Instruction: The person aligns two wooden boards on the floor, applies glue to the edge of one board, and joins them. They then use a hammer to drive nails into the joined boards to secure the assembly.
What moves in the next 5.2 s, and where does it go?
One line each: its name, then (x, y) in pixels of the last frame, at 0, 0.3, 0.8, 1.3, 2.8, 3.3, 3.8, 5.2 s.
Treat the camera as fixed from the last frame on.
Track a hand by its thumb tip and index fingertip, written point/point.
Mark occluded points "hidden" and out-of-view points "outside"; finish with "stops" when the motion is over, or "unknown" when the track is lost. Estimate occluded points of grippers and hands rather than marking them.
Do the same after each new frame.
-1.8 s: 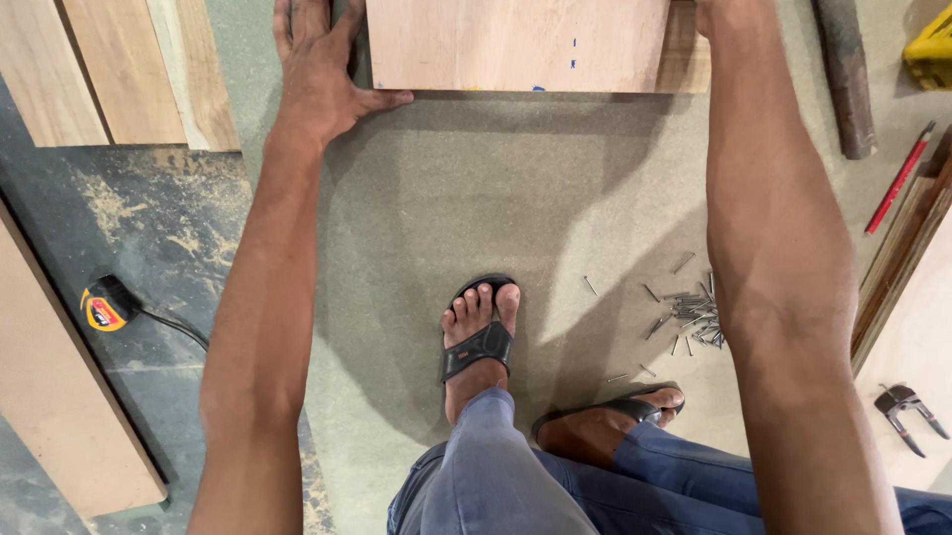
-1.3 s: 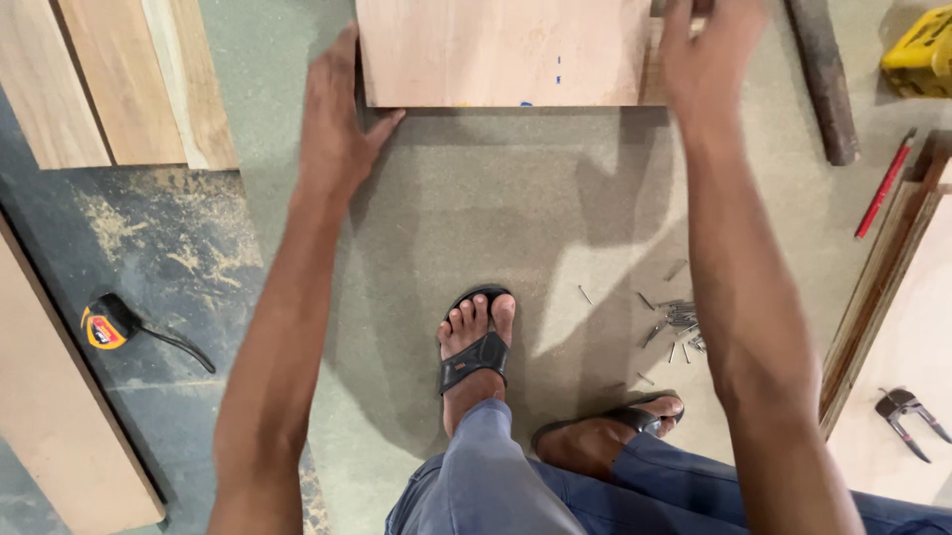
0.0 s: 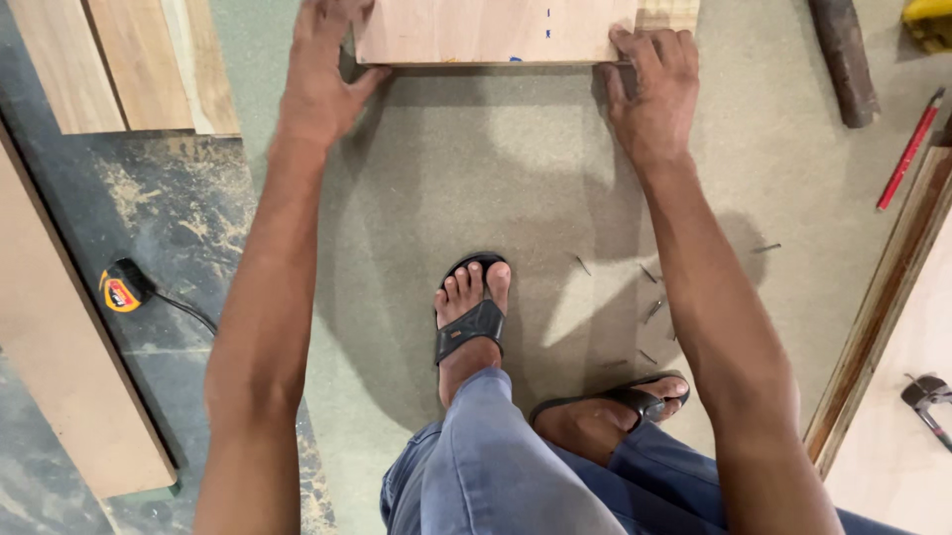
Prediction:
ball-peen hammer with wooden handle: (840, 52) (840, 52) (840, 52) (840, 52) hidden hidden hidden (808, 117)
pile of steel nails: hidden hidden hidden hidden (769, 293) (801, 235) (756, 235) (756, 235)
wide plywood board with blue marks: (494, 30) (497, 28) (493, 11) (493, 22) (542, 5) stops
left hand: (384, 72)/(358, 0) (387, 71)/outside (382, 77)/outside (385, 64)/(375, 1) (686, 238)/(707, 220) (637, 259)/(665, 206) (695, 218)/(706, 136) (669, 60)/(678, 51)
right hand: (611, 74)/(617, 37) (610, 75)/(619, 38) (604, 71)/(616, 37) (611, 70)/(615, 35) (793, 270)/(824, 264) (726, 238)/(759, 218) (664, 306)/(707, 318) (782, 159)/(761, 166)

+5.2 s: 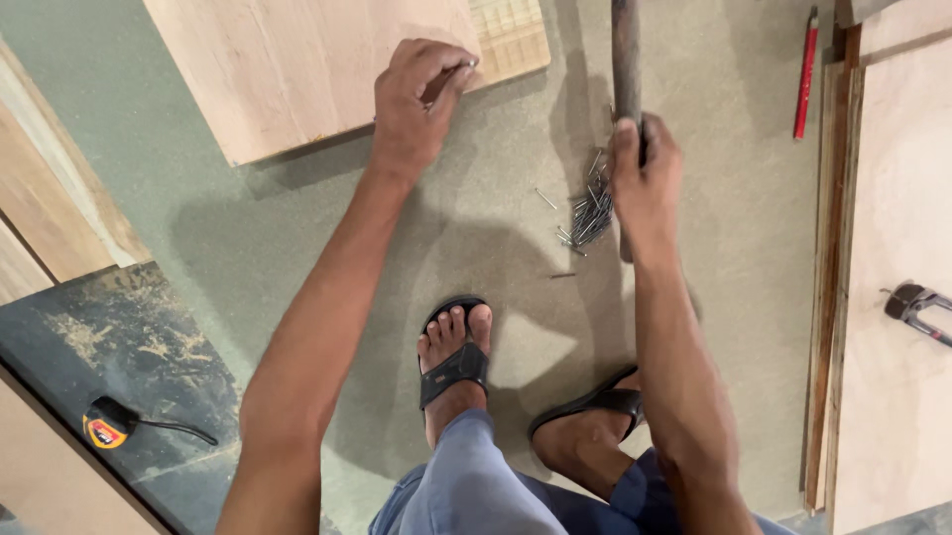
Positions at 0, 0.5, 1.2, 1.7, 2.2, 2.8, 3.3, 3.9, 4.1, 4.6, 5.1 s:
ball-peen hammer with wooden handle: (626, 74) (608, 133) (581, 121) (655, 135) (626, 168) (605, 87) (608, 46) (600, 68) (600, 68) (600, 68) (596, 33)
wide plywood board with blue marks: (305, 62) (305, 62) (305, 62) (305, 62) (305, 62) (305, 62) (305, 62) (319, 105) (315, 107) (312, 111) (302, 106)
single steel nail: (472, 64) (475, 62) (479, 70) (478, 75) (476, 79) hidden hidden hidden hidden hidden (438, 87)
left hand: (467, 70)/(469, 59) (472, 61)/(468, 53) (481, 75)/(473, 67) (476, 79)/(470, 70) (473, 80)/(468, 70) (480, 94)/(433, 19) (475, 90)/(429, 25) (220, 136)/(219, 152) (227, 137)/(222, 159) (217, 129)/(221, 157) (231, 133)/(226, 145)
right hand: (625, 120)/(615, 131) (584, 186)/(589, 192) (578, 204)/(601, 184) (582, 231)/(610, 215) (577, 230)/(589, 213) (598, 138)/(615, 133) (621, 96)/(652, 66) (464, 92)/(461, 71) (465, 90)/(464, 73) (463, 90)/(463, 69) (622, 86)/(648, 68)

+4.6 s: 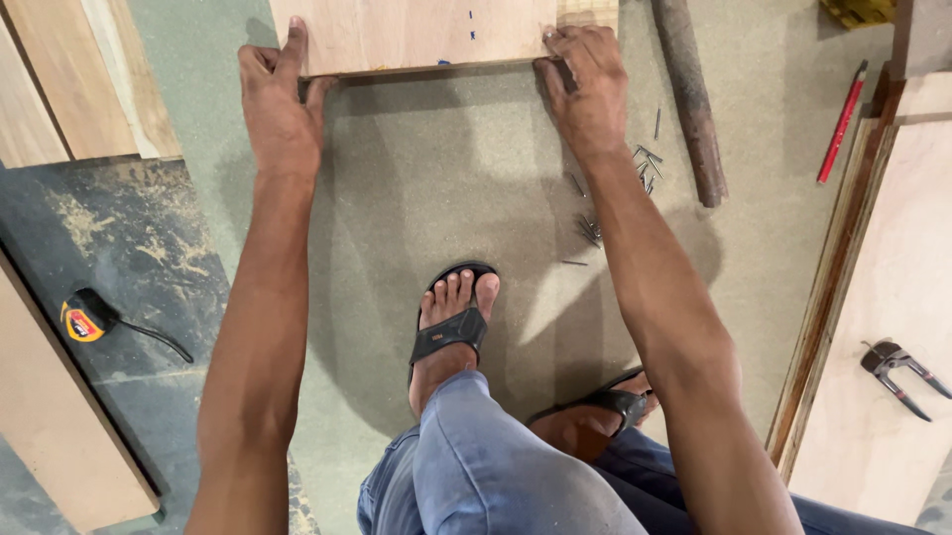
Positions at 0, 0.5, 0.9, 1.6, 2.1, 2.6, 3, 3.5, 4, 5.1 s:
ball-peen hammer with wooden handle: (686, 74) (681, 40) (660, 80) outside (659, 72) (662, 103) (650, 110) (602, 103) (637, 100) (597, 96)
left hand: (294, 33)/(284, 64) (303, 42)/(290, 55) (311, 40)/(289, 60) (327, 66)/(312, 54) (313, 51)/(296, 51) (314, 53)/(301, 59) (298, 36)/(293, 71) (297, 36)/(292, 69) (319, 63)/(303, 47) (313, 51)/(298, 61)
right hand: (539, 63)/(548, 42) (682, 100)/(709, 90) (641, 149)/(660, 134) (733, 233)/(748, 215) (645, 148)/(666, 138) (619, 178)/(634, 174) (607, 182)/(642, 163) (603, 163)/(627, 150) (607, 186)/(627, 176) (592, 156)/(611, 143)

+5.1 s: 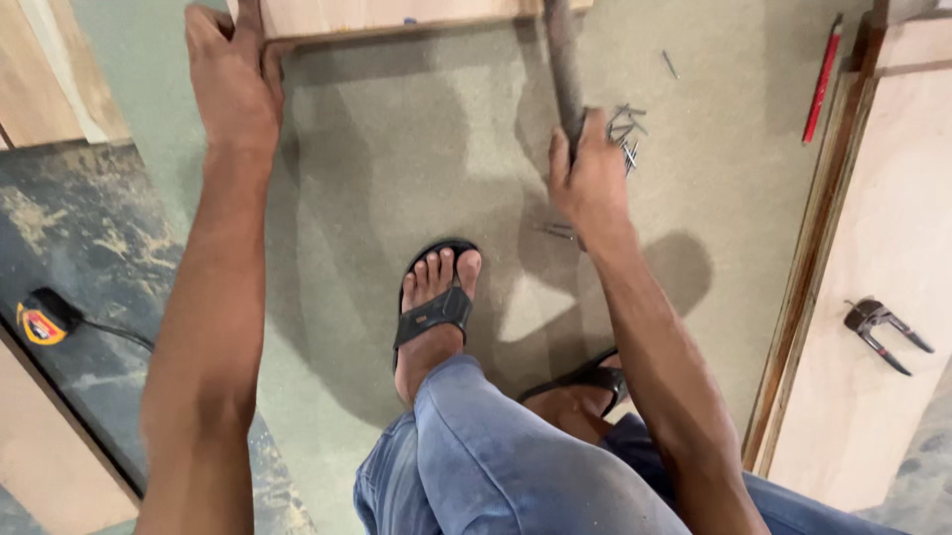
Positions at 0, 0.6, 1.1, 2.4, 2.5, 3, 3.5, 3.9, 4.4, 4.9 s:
ball-peen hammer with wooden handle: (562, 62) (638, 63) (638, 64) (597, 53) (568, 40) (420, 49) (374, 65) (227, 35) (230, 15) (392, 47)
single steel nail: hidden hidden hidden (536, 108) (447, 85) (240, 30) (231, 22) (244, 35) (246, 36) (247, 46)
right hand: (559, 129)/(578, 114) (613, 118)/(625, 118) (645, 119)/(673, 100) (580, 97)/(602, 93) (558, 95)/(578, 92) (443, 105)/(460, 93) (409, 120)/(422, 118) (337, 127)/(324, 32) (339, 140)/(300, 55) (383, 160)/(396, 75)

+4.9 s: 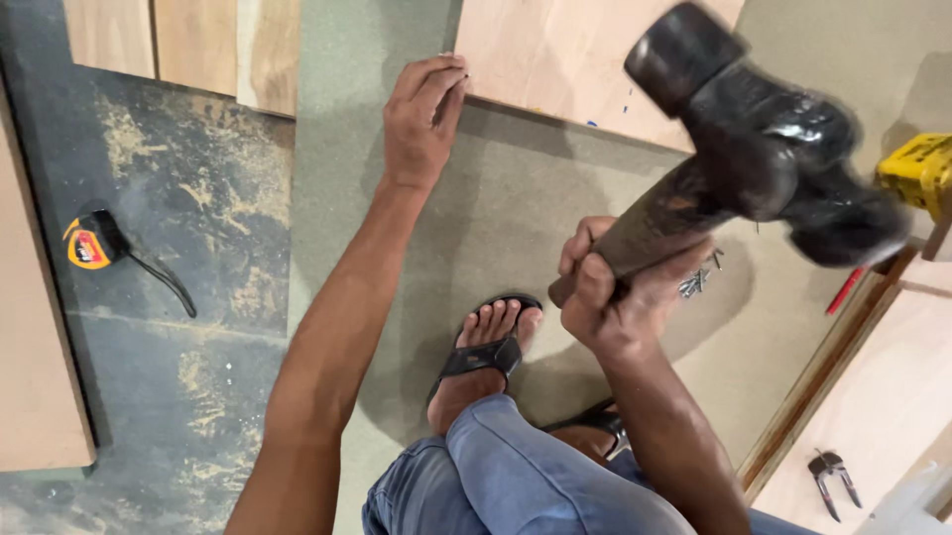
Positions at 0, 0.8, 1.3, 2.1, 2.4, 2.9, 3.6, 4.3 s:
ball-peen hammer with wooden handle: (707, 186) (612, 132) (545, 193) (599, 190) stops
left hand: (461, 77)/(463, 68) (475, 96)/(478, 45) (479, 91)/(482, 36) (469, 92)/(486, 39) (453, 104)/(454, 53) (477, 64)/(480, 30) (465, 112)/(467, 73) (475, 85)/outside
right hand: (582, 236)/(642, 179) (594, 172)/(637, 121) (560, 213)/(547, 179) (484, 107)/(503, 85) (489, 105)/(503, 96) (493, 105)/(505, 98) (495, 100)/(505, 89) (524, 136)/(506, 85)

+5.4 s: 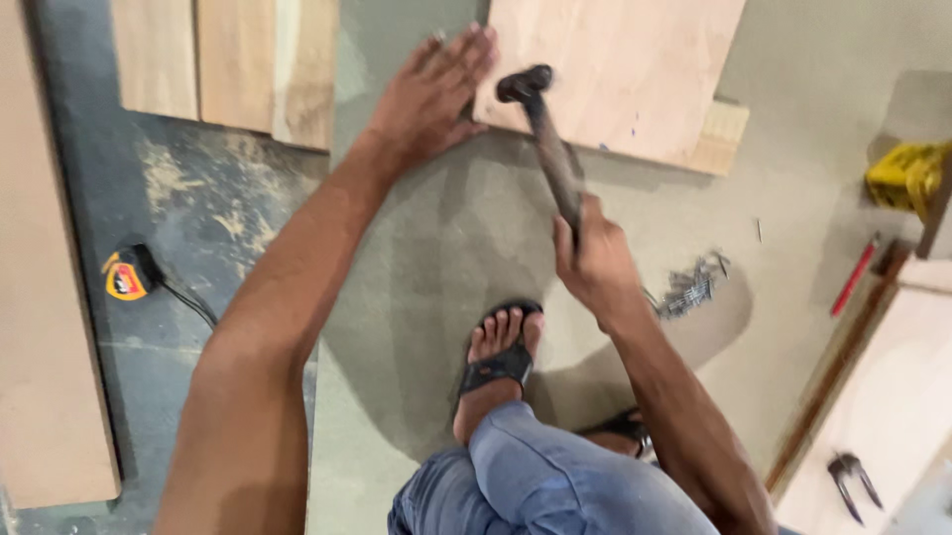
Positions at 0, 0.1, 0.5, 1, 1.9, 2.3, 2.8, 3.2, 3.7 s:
ball-peen hammer with wooden handle: (552, 156) (613, 155) (593, 137) (592, 130) (598, 153) (571, 166) (550, 134) (548, 130) (548, 126)
left hand: (486, 120)/(496, 43) (486, 121)/(496, 41) (483, 113)/(495, 35) (475, 112)/(481, 36) (490, 152)/(479, 102) (558, 170)/(555, 111) (556, 173)/(550, 112) (556, 171)/(546, 122) (551, 162)/(552, 115)
right hand: (555, 216)/(574, 201) (586, 230)/(593, 227) (574, 220)/(583, 216) (576, 193)/(594, 180) (583, 206)/(593, 197) (565, 213)/(579, 201) (560, 202)/(577, 186) (550, 199)/(571, 175) (557, 186)/(573, 172)

